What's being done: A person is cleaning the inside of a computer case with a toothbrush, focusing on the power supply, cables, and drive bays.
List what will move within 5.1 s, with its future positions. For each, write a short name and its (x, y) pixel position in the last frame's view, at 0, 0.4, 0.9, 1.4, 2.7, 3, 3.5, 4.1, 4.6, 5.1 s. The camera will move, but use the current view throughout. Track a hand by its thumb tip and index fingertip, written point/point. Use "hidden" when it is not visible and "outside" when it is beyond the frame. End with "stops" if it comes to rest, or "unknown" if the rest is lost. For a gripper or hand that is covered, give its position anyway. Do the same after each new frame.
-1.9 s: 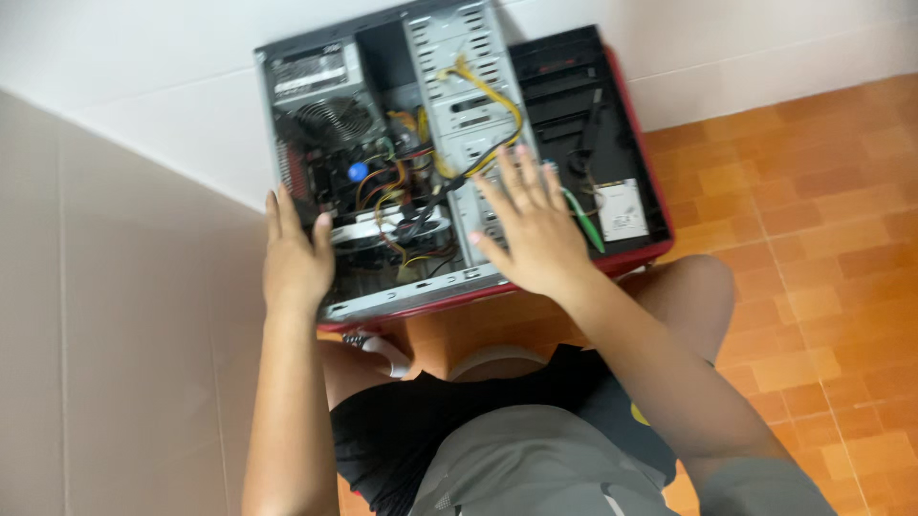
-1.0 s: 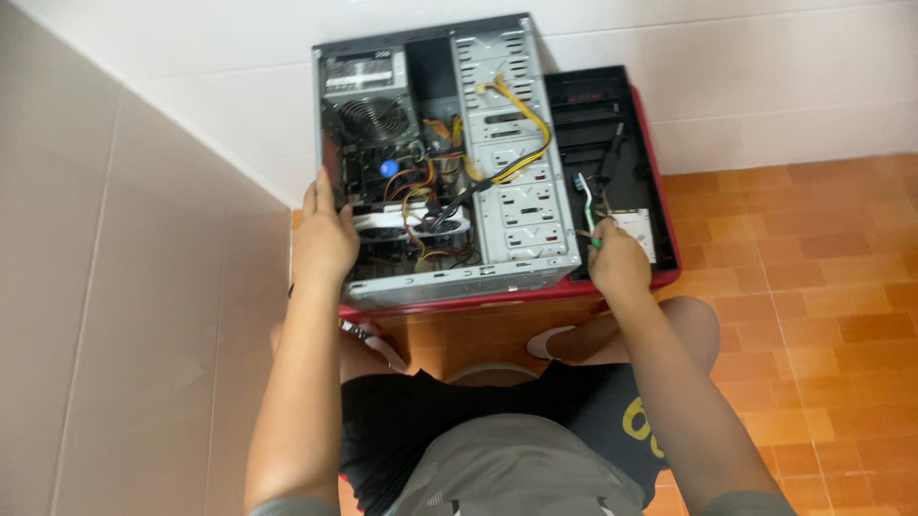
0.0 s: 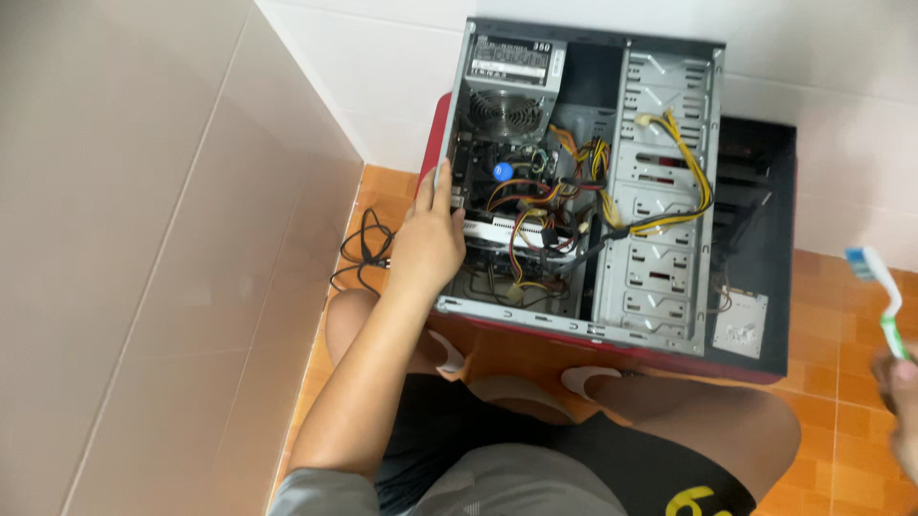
green and white toothbrush: (683, 250) (668, 225) (658, 232) (625, 159) (560, 129) (551, 117) (553, 111) (559, 116) stops
left hand: (459, 212)/(443, 161) (459, 206)/(438, 158) (460, 115)/(449, 90) (454, 110)/(457, 100) (454, 112)/(464, 108) stops

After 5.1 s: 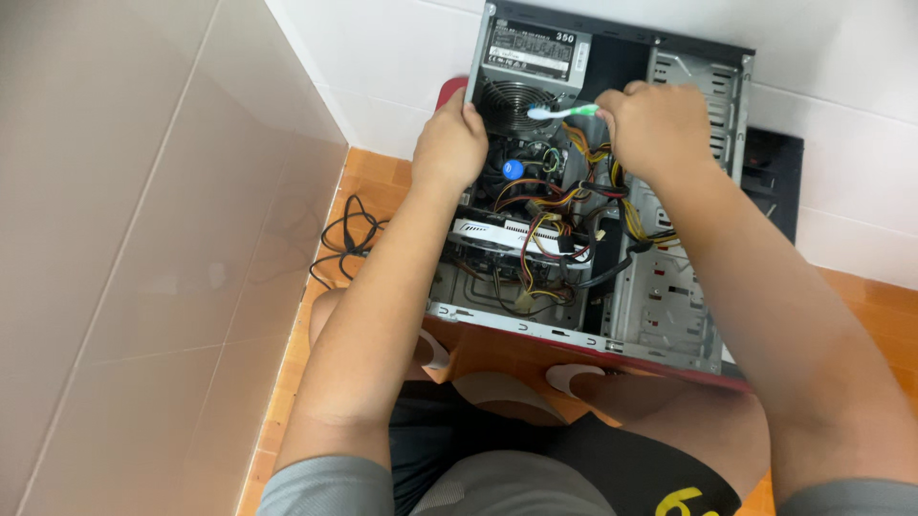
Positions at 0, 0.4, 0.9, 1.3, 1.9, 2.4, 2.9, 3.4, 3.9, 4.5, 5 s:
green and white toothbrush: (579, 110) (672, 69) (773, 249) (748, 254) (750, 255) (742, 257) (734, 261) (716, 268) (712, 270) (669, 280) (705, 270)
yellow and black power cable with beige connector: (653, 241) (653, 241) (653, 241) (653, 241) (730, 198) (712, 167) (646, 229) (625, 221) (627, 216) stops
left hand: (467, 108)/(475, 100) (467, 107)/(469, 89) (476, 115)/(456, 75) (638, 125)/(648, 106) (676, 127)/(685, 119) (623, 77)/(640, 43) (670, 228)/(708, 197) (657, 240)/(663, 218) (649, 218)/(659, 204) stops
right hand: (607, 111)/(610, 117) (706, 89)/(695, 101) (761, 280)/(738, 273) (738, 289)/(721, 278) (742, 292)/(728, 280) (738, 291)/(718, 278) (727, 292)/(711, 279) (720, 300)/(705, 287) (719, 296)/(696, 286) (684, 305)/(671, 297) (710, 304)/(696, 295)

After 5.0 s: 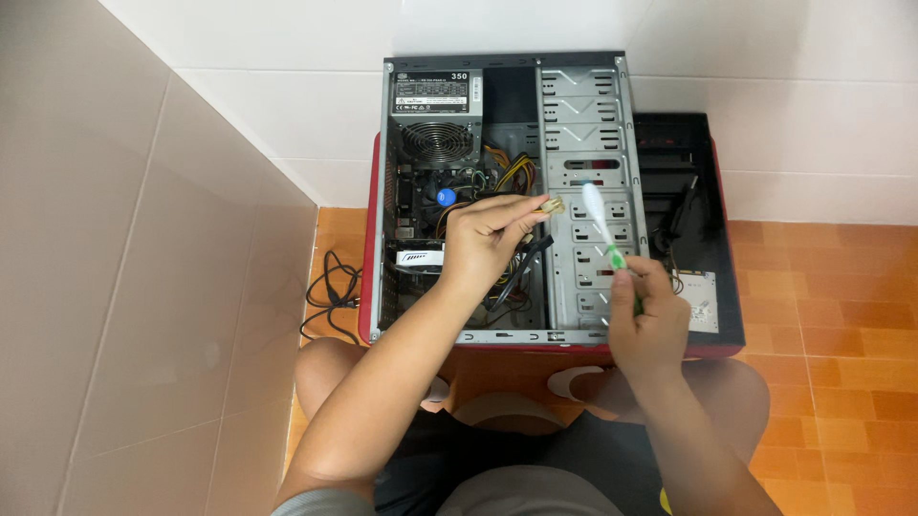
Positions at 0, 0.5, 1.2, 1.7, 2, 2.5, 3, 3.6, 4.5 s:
green and white toothbrush: (611, 248) (620, 250) (588, 258) (593, 254) (585, 253) (602, 248) (607, 244) (595, 252) (613, 245)
left hand: (548, 214)/(549, 198) (549, 214)/(551, 200) (545, 212)/(552, 205) (542, 207)/(550, 212) (541, 211)/(551, 218) stops

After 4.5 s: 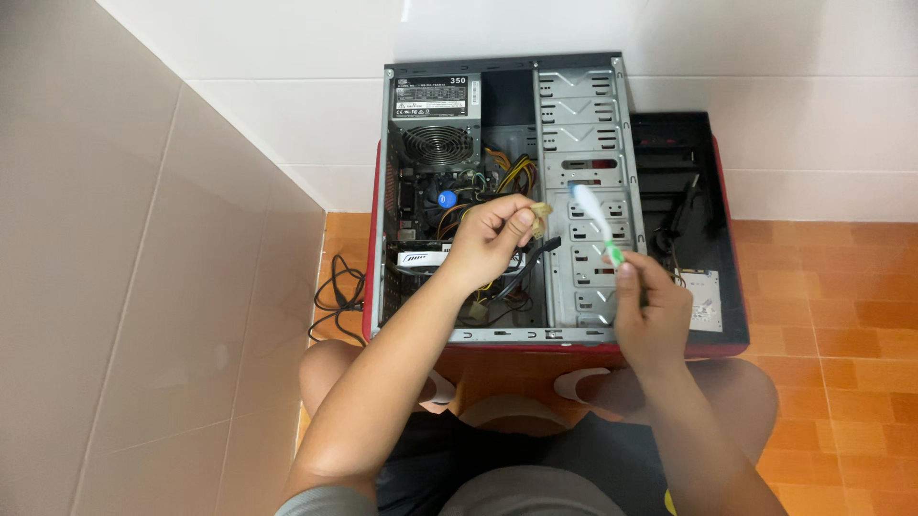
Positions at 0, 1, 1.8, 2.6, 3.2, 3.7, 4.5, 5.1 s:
green and white toothbrush: (610, 244) (581, 257) (608, 240) (595, 256) (627, 236) (601, 246) (604, 245) (585, 260)
left hand: (531, 209)/(545, 224) (534, 212)/(539, 205) (533, 206)/(538, 205) (529, 208)/(540, 224) (533, 214)/(539, 232) (530, 214)/(537, 230) (547, 225)/(547, 203) (549, 224)/(545, 205)
right hand: (624, 270)/(606, 265) (598, 276)/(592, 270) (621, 265)/(608, 264) (615, 267)/(610, 263) (638, 243)/(640, 242) (621, 250)/(616, 251) (627, 259)/(604, 277) (598, 277)/(585, 289)

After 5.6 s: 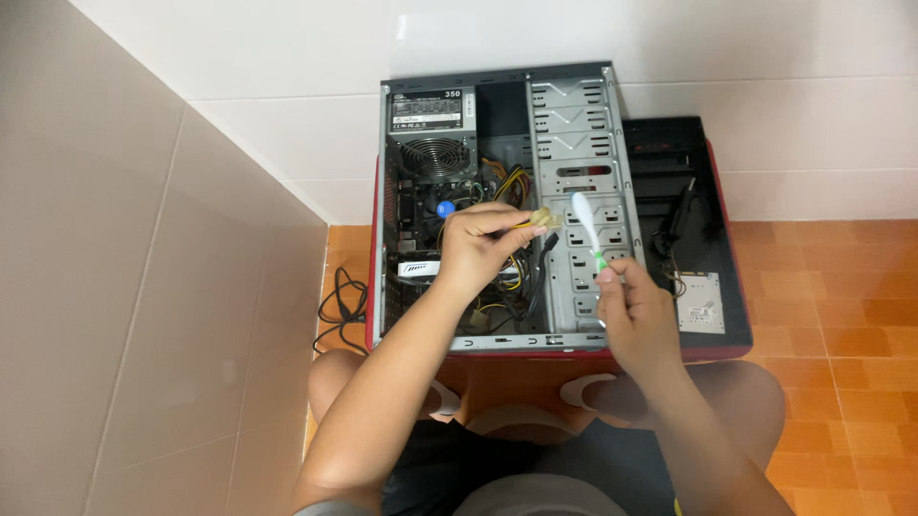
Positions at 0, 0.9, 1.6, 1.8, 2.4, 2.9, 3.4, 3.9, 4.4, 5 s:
green and white toothbrush: (598, 254) (596, 262) (585, 261) (602, 254) (602, 255) (602, 253) (577, 264) (581, 265) (572, 268) (578, 256)
yellow and black power cable with beige connector: (525, 224) (520, 228) (515, 218) (511, 210) (554, 250) stops
black cable with black connector: (542, 258) (542, 258) (542, 258) (542, 258) (543, 258) (544, 264) (518, 241) stops
left hand: (542, 232)/(537, 215) (540, 228)/(535, 215) (532, 215)/(533, 211) (525, 210)/(528, 208) (545, 241)/(556, 234) (550, 282)/(549, 240) (516, 252)/(512, 237) (516, 242)/(521, 229) (518, 249)/(528, 233) (522, 248)/(530, 240)
right hand: (604, 277)/(592, 291) (610, 278)/(593, 298) (599, 278)/(586, 292) (614, 271)/(598, 287) (612, 270)/(594, 283) (611, 267)/(594, 280) (591, 279)/(579, 289) (602, 267)/(598, 270) (591, 272)/(590, 271) (598, 261)/(600, 260)

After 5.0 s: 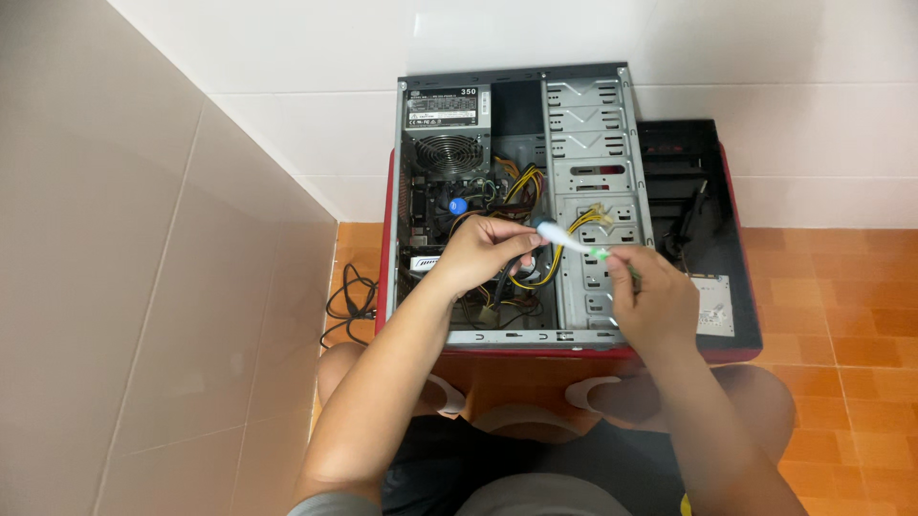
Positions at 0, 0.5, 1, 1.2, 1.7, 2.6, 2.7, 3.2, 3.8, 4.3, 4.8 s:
green and white toothbrush: (591, 251) (589, 255) (608, 248) (614, 252) (589, 265) (610, 249) (605, 249) (602, 253) (606, 253) (589, 261) (608, 258)
black cable with black connector: (531, 235) (532, 237) (543, 244) (539, 256) (539, 259) (549, 239) (548, 239) (550, 238) (547, 237) (536, 242) (550, 239)
left hand: (536, 242)/(543, 234) (537, 240)/(543, 231) (539, 243)/(548, 240) (543, 250)/(553, 253) (539, 245)/(545, 235) (554, 253)/(546, 237) (555, 255)/(548, 239) (556, 250)/(551, 239) (554, 249)/(550, 238) (541, 243)/(545, 238) (552, 243)/(554, 236)
right hand: (611, 257)/(613, 256) (607, 261)/(609, 259) (624, 256)/(619, 256) (633, 258)/(626, 259) (608, 266)/(606, 265) (629, 258)/(619, 257) (624, 259)/(615, 257) (616, 263)/(609, 259) (623, 259)/(612, 255) (610, 265)/(607, 263) (627, 263)/(616, 262)

